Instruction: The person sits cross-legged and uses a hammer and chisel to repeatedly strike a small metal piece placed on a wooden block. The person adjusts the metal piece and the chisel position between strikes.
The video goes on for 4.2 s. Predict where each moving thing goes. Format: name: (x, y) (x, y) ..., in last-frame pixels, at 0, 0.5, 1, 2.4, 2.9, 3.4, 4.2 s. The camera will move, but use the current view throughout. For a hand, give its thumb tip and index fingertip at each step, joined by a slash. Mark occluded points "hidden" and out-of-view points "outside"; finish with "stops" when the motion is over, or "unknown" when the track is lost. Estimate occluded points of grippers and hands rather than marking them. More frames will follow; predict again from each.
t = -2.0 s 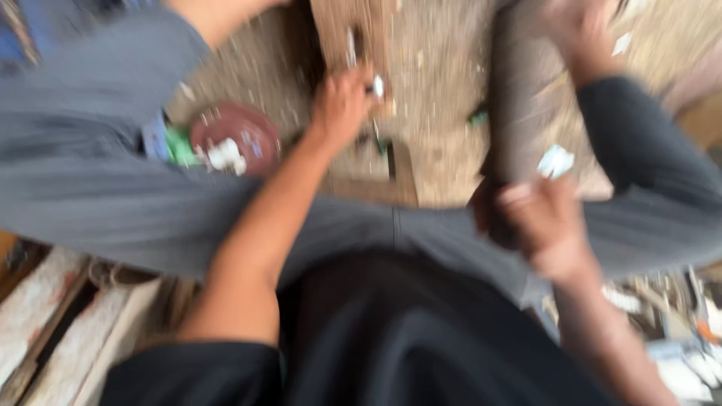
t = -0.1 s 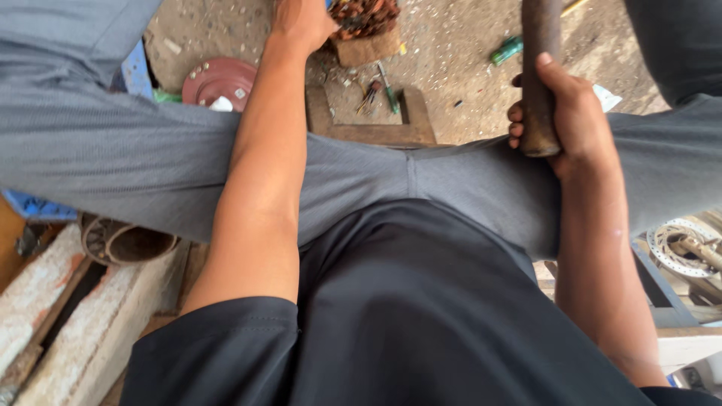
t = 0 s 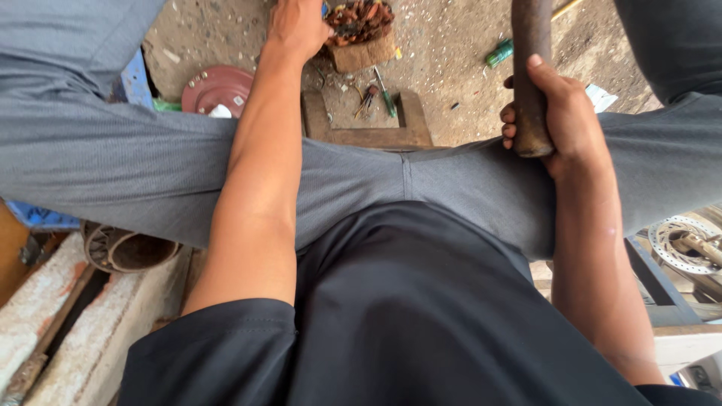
wooden-handled hammer: (531, 56) (518, 56) (513, 67) (504, 23) (461, 0) stops
blue-handled chisel: (325, 9) (285, 18) (273, 24) hidden hidden outside (379, 36)
small motor stator with copper windings: (359, 19) (376, 23) (366, 30) (345, 21) (345, 21) (348, 18) (361, 33)
left hand: (335, 26)/outside (342, 6)/(345, 7) (334, 20)/(342, 14) unknown
right hand: (537, 59)/(510, 86) (519, 66)/(500, 91) (513, 71)/(495, 93) (491, 37)/(505, 44) (436, 6)/outside outside (398, 50)/(375, 15)

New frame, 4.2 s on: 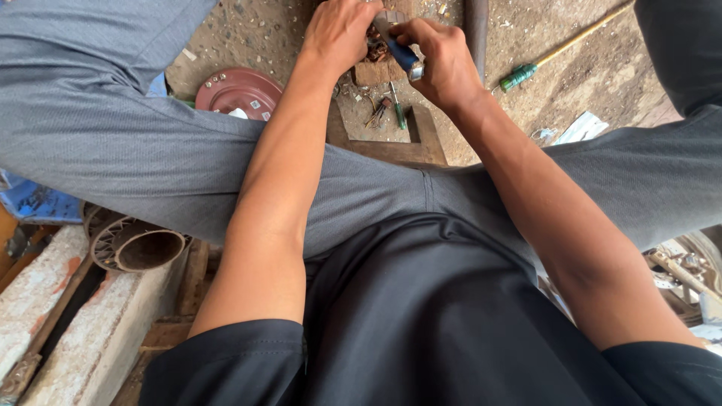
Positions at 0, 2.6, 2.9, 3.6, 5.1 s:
wooden-handled hammer: (476, 28) (476, 28) (476, 28) (461, 49) (485, 106)
blue-handled chisel: (399, 51) (381, 13) (371, 11) (349, 79) (381, 68)
small motor stator with copper windings: (378, 43) (384, 48) (376, 52) (382, 76) hidden
left hand: (356, 29)/(377, 4) (383, 31)/(378, 10) (384, 37)/(372, 10) (360, 82)/(373, 76) (364, 69)/(392, 49)

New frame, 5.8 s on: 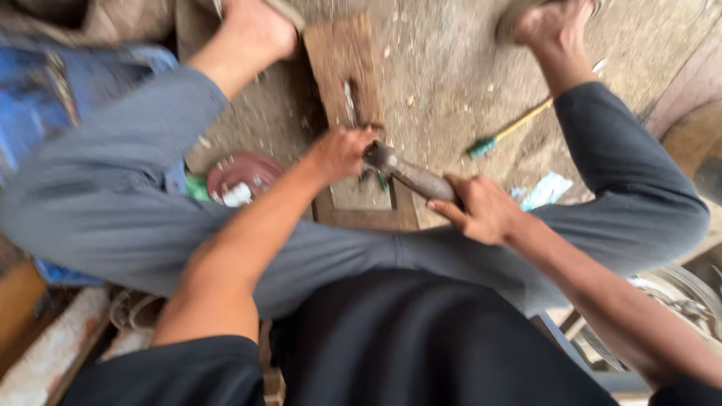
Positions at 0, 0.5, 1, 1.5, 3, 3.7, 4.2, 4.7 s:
wooden-handled hammer: (415, 178) (440, 193) (443, 183) (447, 186) (413, 189) (487, 164) (588, 233) (566, 216)
blue-handled chisel: (370, 147) (367, 153) hidden hidden hidden (369, 143) (352, 135) (342, 112)
left hand: (356, 148)/(373, 131) (353, 151)/(371, 138) (355, 151)/(371, 137) (369, 155)/(378, 139) (353, 158)/(366, 142) (358, 154)/(361, 144) (345, 148)/(358, 123) (361, 130)/(365, 121)
right hand: (446, 212)/(456, 198) (441, 222)/(444, 204) (448, 218)/(451, 205) (461, 226)/(471, 210) (441, 218)/(451, 207) (493, 192)/(491, 210) (600, 246)/(554, 249) (569, 230)/(535, 238)

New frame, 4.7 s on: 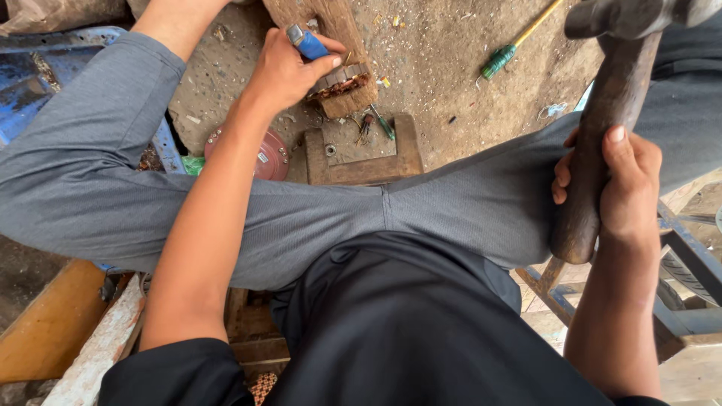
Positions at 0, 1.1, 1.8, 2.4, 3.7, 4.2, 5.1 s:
wooden-handled hammer: (610, 107) (601, 115) (631, 96) (433, 86) (441, 108) (418, 103) (473, 57)
blue-handled chisel: (310, 46) (341, 66) (346, 58) (360, 84) (356, 103) (351, 99) (354, 96)
left hand: (337, 62)/(340, 50) (348, 81)/(336, 77) (356, 74)/(361, 55) (356, 91)/(357, 78) (347, 109)/(351, 93) (347, 104)/(359, 85) (349, 107)/(362, 72)
right hand: (616, 125)/(572, 148) (606, 119)/(570, 145) (571, 129)/(565, 102) (456, 145)/(479, 123) (441, 159)/(455, 146) (438, 152)/(462, 129) (470, 126)/(491, 122)

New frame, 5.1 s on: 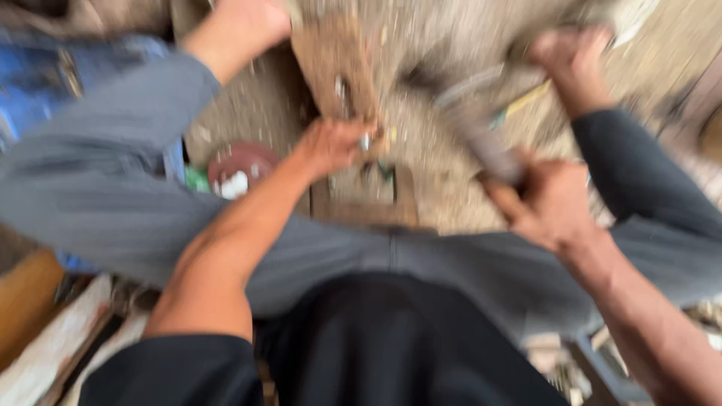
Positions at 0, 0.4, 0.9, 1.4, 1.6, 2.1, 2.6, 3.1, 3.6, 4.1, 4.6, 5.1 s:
wooden-handled hammer: (479, 133) (507, 168) (416, 168) (440, 143) (601, 143) (621, 338) (613, 370) (598, 365) (589, 290) (504, 191) (436, 112) (436, 112)
blue-handled chisel: (364, 141) (361, 143) (360, 141) (359, 139) (355, 139) hidden hidden hidden (352, 129) (346, 129) (377, 122) hidden
left hand: (358, 149)/(375, 122) (355, 148)/(375, 125) (353, 150)/(360, 127) (352, 149)/(367, 128) (350, 156)/(358, 116) (372, 133)/(343, 123) (370, 125)/(338, 120) (379, 127)/(368, 132) (352, 133)/(340, 117) (329, 138)/(334, 110) (359, 139)/(361, 122) (360, 134)/(361, 124)
right hand: (470, 189)/(488, 189) (452, 206)/(461, 195) (442, 199)/(462, 185) (454, 193)/(470, 188) (563, 198)/(561, 211) (673, 336)/(636, 317) (671, 363)/(641, 340) (637, 339)/(616, 322) (590, 235)/(581, 232) unknown

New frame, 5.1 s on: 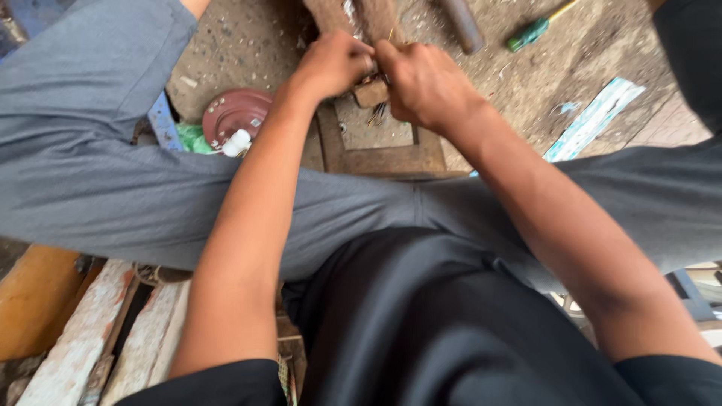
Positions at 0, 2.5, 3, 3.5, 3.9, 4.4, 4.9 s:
wooden-handled hammer: (460, 20) hidden hidden (433, 8) outside (453, 71) (493, 46)
blue-handled chisel: hidden hidden hidden (361, 82) (354, 83) (374, 45) (380, 48)
small motor stator with copper windings: (370, 70) hidden hidden (395, 60) stops
right hand: (396, 74)/(383, 57) (434, 51)/(437, 63) unknown

